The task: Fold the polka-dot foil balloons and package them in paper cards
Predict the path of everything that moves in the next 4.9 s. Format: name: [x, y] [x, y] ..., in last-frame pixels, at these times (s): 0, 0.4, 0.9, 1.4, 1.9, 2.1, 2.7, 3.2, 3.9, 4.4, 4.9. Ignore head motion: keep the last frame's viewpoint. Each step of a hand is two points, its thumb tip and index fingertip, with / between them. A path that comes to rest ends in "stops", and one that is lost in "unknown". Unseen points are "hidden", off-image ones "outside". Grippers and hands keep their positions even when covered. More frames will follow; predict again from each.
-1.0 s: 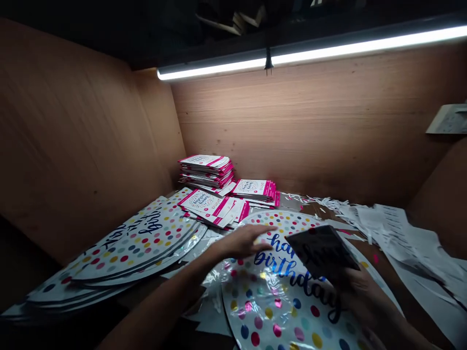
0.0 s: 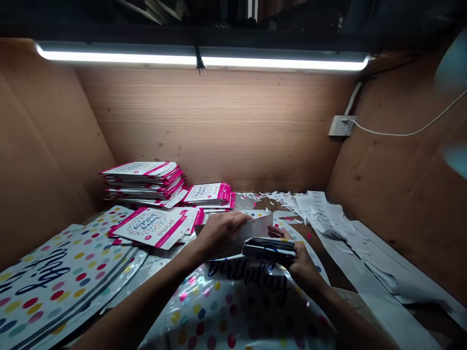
folded polka-dot foil balloon: [270, 251] [270, 262] [264, 289] [275, 271] [280, 269] [293, 228] [292, 231] [277, 262] [290, 234] [290, 239] [280, 243]
paper card sleeve: [242, 233] [247, 239] [247, 244] [255, 243] [261, 241] [246, 229] [242, 225] [247, 231] [239, 224] [247, 230] [249, 234]
left hand: [242, 223]/[252, 221] [248, 230]/[260, 225] [254, 237]/[262, 236] [247, 232]/[249, 228] [259, 272]/[274, 230] [252, 255]/[257, 210] [251, 253]/[258, 207] [257, 257]/[268, 219] [246, 246]/[255, 206] [256, 251]/[267, 216] [260, 252]/[271, 219]
right hand: [267, 260]/[264, 242] [271, 267]/[270, 266] [266, 290]/[274, 296] [278, 272]/[286, 275] [282, 254]/[274, 242] [296, 231]/[292, 222] [293, 230]/[289, 223] [286, 264]/[275, 249] [292, 232]/[290, 226] [287, 240]/[284, 230] [274, 251]/[274, 259]

